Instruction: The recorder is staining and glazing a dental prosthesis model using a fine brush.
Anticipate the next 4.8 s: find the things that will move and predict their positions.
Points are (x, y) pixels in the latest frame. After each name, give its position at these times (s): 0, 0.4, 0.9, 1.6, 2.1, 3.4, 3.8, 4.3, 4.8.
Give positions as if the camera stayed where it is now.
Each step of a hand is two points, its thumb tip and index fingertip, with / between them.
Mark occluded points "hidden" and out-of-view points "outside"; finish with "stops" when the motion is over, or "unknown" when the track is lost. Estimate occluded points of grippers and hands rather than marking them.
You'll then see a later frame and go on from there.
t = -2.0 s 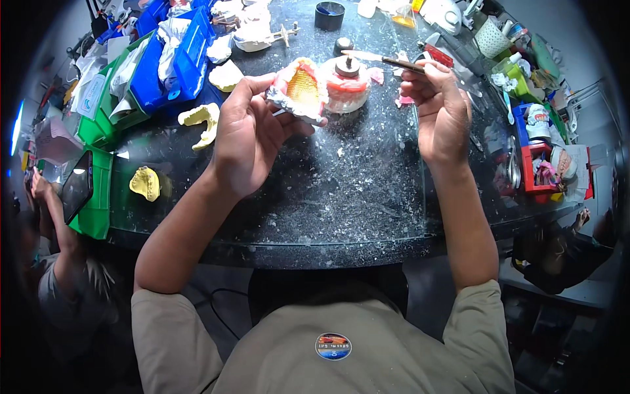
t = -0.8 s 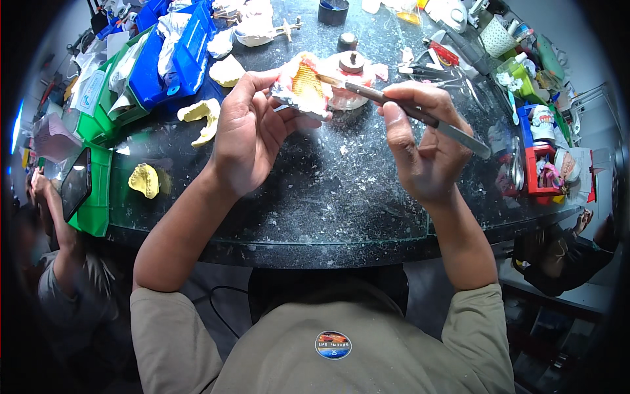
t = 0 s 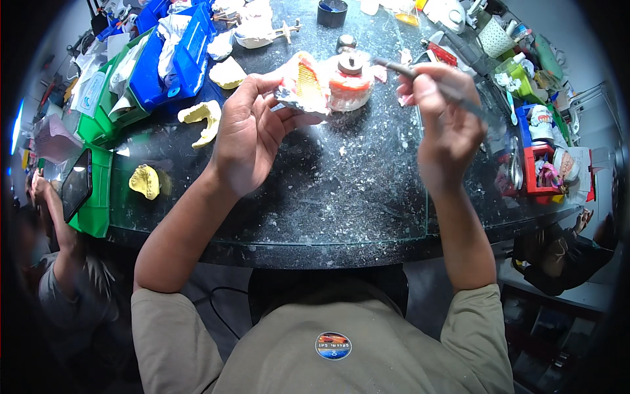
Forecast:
metal wax knife with brown handle: (418, 79) (411, 65) (411, 65) (405, 86) (406, 86) (411, 64) (412, 63) (411, 63) (400, 82)
right hand: (417, 88)/(416, 75) (440, 71)/(428, 64) (437, 71)/(425, 65) (427, 83)/(415, 81) (426, 83)/(415, 82) (437, 69)/(428, 61) (438, 69)/(427, 62) (438, 69)/(428, 62) (416, 84)/(406, 75)

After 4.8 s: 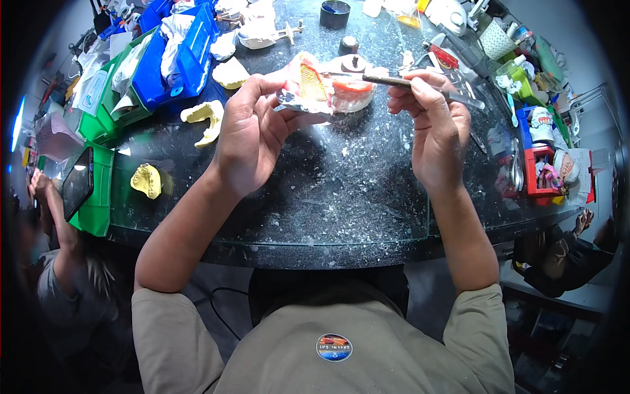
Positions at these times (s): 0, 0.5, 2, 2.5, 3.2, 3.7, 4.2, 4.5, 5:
metal wax knife with brown handle: (404, 84) (401, 101) (415, 69) (410, 88) (409, 88) (409, 86) (421, 70) stops
left hand: (265, 78)/(311, 80) (272, 84)/(299, 77) (271, 84)/(300, 75) (261, 77)/(299, 74) (263, 77)/(304, 75) (270, 80)/(295, 75) (271, 81)/(292, 74) (270, 78)/(292, 75) (263, 82)/(299, 77)
right hand: (420, 85)/(410, 77) (402, 102)/(400, 88) (442, 77)/(425, 67) (430, 85)/(418, 83) (430, 86)/(421, 84) (431, 86)/(422, 83) (439, 76)/(430, 66) stops

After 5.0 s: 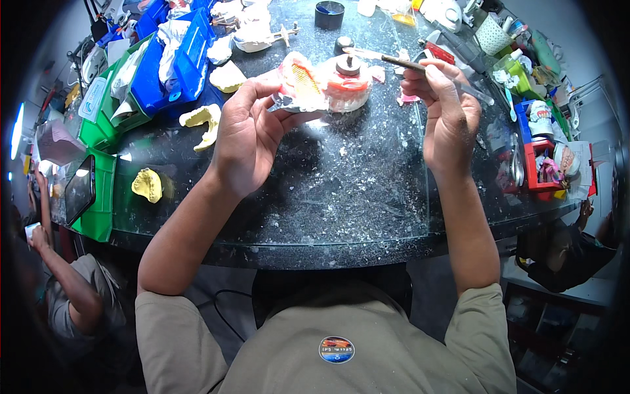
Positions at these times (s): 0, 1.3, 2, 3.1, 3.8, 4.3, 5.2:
metal wax knife with brown handle: (414, 66) (400, 98) (391, 113) (413, 68) (411, 69) (407, 85) (405, 88)
right hand: (435, 72)/(425, 64) (402, 98)/(395, 84) (380, 118)/(385, 100) (440, 74)/(427, 66) (438, 76)/(425, 70) (429, 81)/(419, 81) (427, 83)/(417, 82)

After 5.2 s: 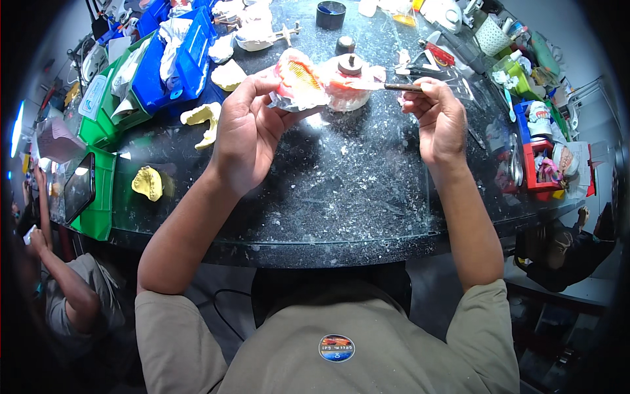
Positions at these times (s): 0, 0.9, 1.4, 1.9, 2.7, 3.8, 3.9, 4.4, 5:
metal wax knife with brown handle: (407, 88) (418, 66) (419, 66) (403, 88) (401, 95) (406, 98) (404, 98) (415, 67) (413, 66)
left hand: (264, 81)/(296, 77) (269, 80)/(297, 79) (272, 76)/(299, 69) (274, 77)/(299, 63) (274, 76)/(297, 66) (275, 75)/(294, 59) (275, 73)/(295, 61) (267, 72)/(295, 61) (257, 75)/(296, 66)
right hand: (428, 84)/(419, 82) (436, 71)/(429, 63) (437, 72)/(429, 64) (413, 87)/(402, 78) (402, 99)/(401, 87) (411, 95)/(403, 87) (410, 96)/(402, 88) (440, 74)/(428, 65) (438, 74)/(426, 65)

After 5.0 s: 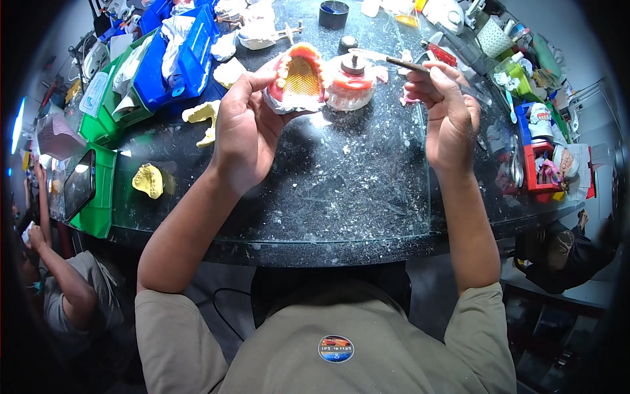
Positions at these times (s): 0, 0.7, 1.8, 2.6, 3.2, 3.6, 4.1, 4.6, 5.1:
pink upper denture on plaster cast: (296, 79) (293, 77) (290, 79) (303, 90) (305, 91) (304, 90) stops
metal wax knife with brown handle: (414, 67) (411, 87) (423, 62) (388, 94) (388, 99) (390, 103) stops
left hand: (259, 73)/(298, 66) (255, 70)/(291, 65) (253, 70)/(294, 63) (266, 77)/(303, 70) (269, 83)/(301, 72) (270, 83)/(301, 69) (260, 74)/(300, 74) stops
right hand: (439, 75)/(428, 66) (433, 83)/(424, 83) (444, 66)/(432, 60) (402, 95)/(392, 86) (401, 98)/(388, 89) (403, 103)/(390, 92) (403, 104)/(392, 95) (405, 107)/(394, 97) (404, 101)/(393, 92)

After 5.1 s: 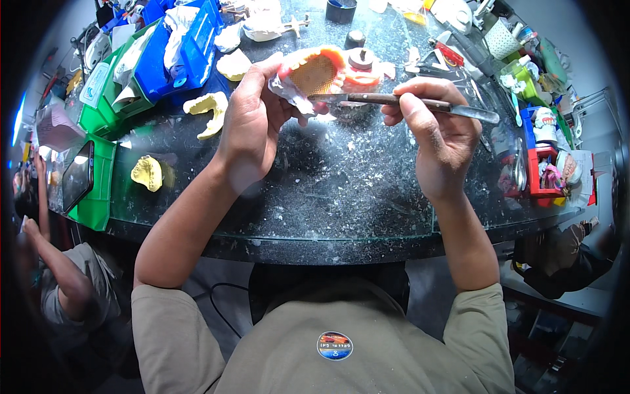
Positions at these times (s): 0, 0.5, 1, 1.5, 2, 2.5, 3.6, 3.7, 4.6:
metal wax knife with brown handle: (402, 100) (409, 101) (409, 103) (416, 92) (421, 65) (419, 66) (420, 64) (419, 78) (417, 86)
right hand: (413, 99)/(401, 89) (420, 100)/(410, 89) (422, 101)/(411, 91) (430, 90)/(424, 80) (450, 73)/(436, 65) (448, 75)/(431, 64) (449, 74)/(434, 66) (447, 79)/(434, 73) (439, 85)/(429, 82)

